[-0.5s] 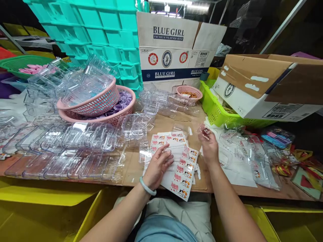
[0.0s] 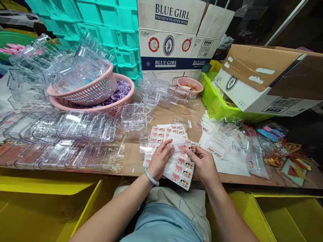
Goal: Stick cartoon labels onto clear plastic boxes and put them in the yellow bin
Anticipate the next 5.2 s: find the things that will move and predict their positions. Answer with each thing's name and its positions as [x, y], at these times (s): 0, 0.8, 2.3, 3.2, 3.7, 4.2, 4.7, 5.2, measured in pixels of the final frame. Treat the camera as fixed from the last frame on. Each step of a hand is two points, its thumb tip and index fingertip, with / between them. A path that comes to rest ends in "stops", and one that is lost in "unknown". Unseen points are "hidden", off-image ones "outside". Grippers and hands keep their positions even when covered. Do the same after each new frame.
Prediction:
partly used cartoon label sheet: [180, 165] [180, 165] [185, 157] [195, 166] [196, 166] [198, 167] [189, 163] [181, 174]
left hand: [173, 144]/[174, 140] [178, 149]/[173, 140] [179, 141]/[178, 137] [191, 142]/[191, 149] [193, 142]/[192, 150] [193, 143]/[196, 144] [179, 138]/[180, 143] [192, 140]/[193, 141]
right hand: [186, 150]/[185, 151] [182, 150]/[187, 159] [194, 139]/[199, 130] [191, 144]/[189, 141] [194, 144]/[190, 142] [190, 145]/[187, 140] [201, 141]/[198, 139] [189, 150]/[191, 141]

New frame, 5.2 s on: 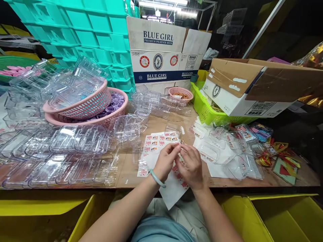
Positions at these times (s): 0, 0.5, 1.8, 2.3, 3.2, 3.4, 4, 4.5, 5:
partly used cartoon label sheet: [172, 180] [169, 170] [169, 169] [169, 169] [169, 169] [169, 169] [167, 158] [168, 155] [173, 154]
clear plastic box: [173, 129] [175, 126] [168, 148] [166, 147] [177, 151] [189, 121] [187, 123] hidden hidden
cartoon label: [179, 145] [184, 122] [173, 152] [173, 150] [178, 152] [189, 122] hidden hidden hidden
left hand: [180, 146]/[182, 147] [176, 166]/[175, 155] [164, 149]/[164, 144] [164, 150]/[164, 144] [173, 156]/[170, 143] [182, 177]/[180, 163] [172, 178]/[171, 176] [168, 159]/[167, 145] [172, 142]/[171, 143]
right hand: [179, 155]/[180, 146] [175, 131]/[180, 121] [175, 149]/[176, 150] [173, 148]/[173, 151] [183, 153]/[180, 140] [187, 125]/[191, 117] [174, 146]/[177, 147] [178, 140]/[178, 141] [176, 147]/[179, 135]

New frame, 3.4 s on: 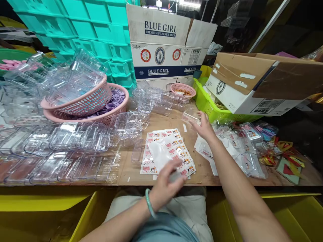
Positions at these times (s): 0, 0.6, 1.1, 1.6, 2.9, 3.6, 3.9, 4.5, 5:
partly used cartoon label sheet: [171, 158] [169, 157] [170, 153] [176, 153] [172, 154] [177, 172] [171, 179] [176, 174] [176, 174]
clear plastic box: hidden hidden hidden hidden hidden hidden hidden [139, 149] [157, 147]
cartoon label: hidden hidden hidden hidden [176, 146] [177, 156] [152, 153] [148, 140] [181, 120]
left hand: [185, 176]/[183, 162] [174, 177]/[173, 175] [170, 158]/[170, 144] [175, 140]/[174, 141] [165, 137]/[167, 126] [165, 164]/[166, 157] [146, 163]/[149, 161] [129, 167]/[129, 159] [150, 151]/[152, 144]
right hand: [190, 123]/[194, 115] [176, 145]/[179, 145] [181, 138]/[180, 140] [179, 146]/[182, 133] [207, 135]/[203, 134] [177, 141]/[176, 141] [154, 152]/[153, 146] [147, 143]/[151, 137] [176, 121]/[179, 120]

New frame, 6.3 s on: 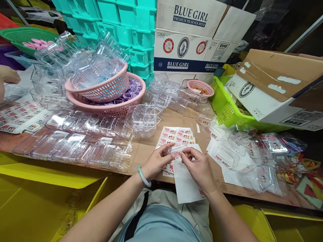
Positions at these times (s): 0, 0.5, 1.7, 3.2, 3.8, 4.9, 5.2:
partly used cartoon label sheet: [189, 176] [189, 176] [200, 164] [184, 141] [175, 138] stops
clear plastic box: [178, 153] [212, 139] hidden hidden hidden hidden hidden
clear plastic box: hidden hidden hidden hidden hidden [186, 118] [186, 136]
cartoon label: [179, 155] [213, 141] hidden hidden hidden hidden hidden
cartoon label: hidden [210, 192] [222, 191] [211, 155] [193, 148] [206, 117] [194, 131]
left hand: [177, 154]/[175, 144] [184, 152]/[182, 137] [186, 150]/[181, 140] [190, 157]/[187, 153] [186, 145]/[187, 146] [182, 116]/[172, 113] [181, 121]/[183, 127]
right hand: [183, 152]/[184, 152] [213, 141]/[217, 131] [215, 160]/[216, 161] [212, 154]/[209, 152] [186, 157]/[191, 143] [189, 127]/[197, 123] [194, 144]/[187, 138]

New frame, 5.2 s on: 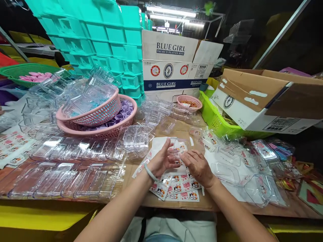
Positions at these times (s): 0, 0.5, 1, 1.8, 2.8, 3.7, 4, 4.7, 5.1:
partly used cartoon label sheet: [169, 153] [169, 153] [169, 153] [169, 153] [169, 153] [169, 163] [170, 165] [173, 162] [170, 163]
clear plastic box: [178, 153] [173, 160] [172, 162] [171, 162] [259, 158] hidden hidden hidden hidden
cartoon label: [183, 149] [175, 159] [173, 162] [172, 163] [264, 155] hidden hidden hidden hidden
left hand: [171, 139]/[175, 143] [168, 164]/[168, 153] [166, 162]/[169, 154] [166, 162]/[169, 155] [181, 178]/[180, 167] [170, 189]/[174, 199] [170, 192]/[175, 199] [176, 179]/[179, 172] [178, 178]/[181, 174]
right hand: [187, 161]/[179, 156] [184, 160]/[183, 157] [178, 161]/[176, 162] [176, 161]/[176, 164] [247, 164]/[264, 156] [175, 186]/[174, 175] [184, 185]/[177, 182] [185, 179]/[183, 175] [181, 179]/[179, 175]

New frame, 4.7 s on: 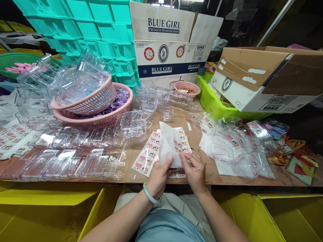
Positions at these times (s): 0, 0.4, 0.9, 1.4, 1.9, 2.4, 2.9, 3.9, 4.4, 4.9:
partly used cartoon label sheet: [171, 145] [168, 145] [167, 149] [169, 144] [169, 144] [171, 147] [168, 149] stops
clear plastic box: hidden hidden hidden hidden hidden hidden hidden hidden [171, 100] [168, 117]
cartoon label: hidden hidden hidden hidden hidden [180, 156] [175, 151] [175, 149] [178, 97] [187, 102]
left hand: [173, 157]/[176, 152] [174, 156]/[177, 153] [170, 156]/[173, 154] [171, 157]/[173, 155] [170, 157]/[173, 155] [170, 157]/[174, 156] [174, 160]/[175, 155] [170, 149]/[174, 149] [166, 150]/[170, 150] [153, 121]/[161, 123]
right hand: [182, 157]/[179, 154] [178, 157]/[175, 154] [175, 159]/[173, 155] [177, 158]/[176, 155] [176, 159]/[176, 157] [179, 155]/[179, 155] [178, 158]/[176, 159] [176, 156]/[178, 145] [169, 106]/[175, 94] [178, 111]/[188, 104]

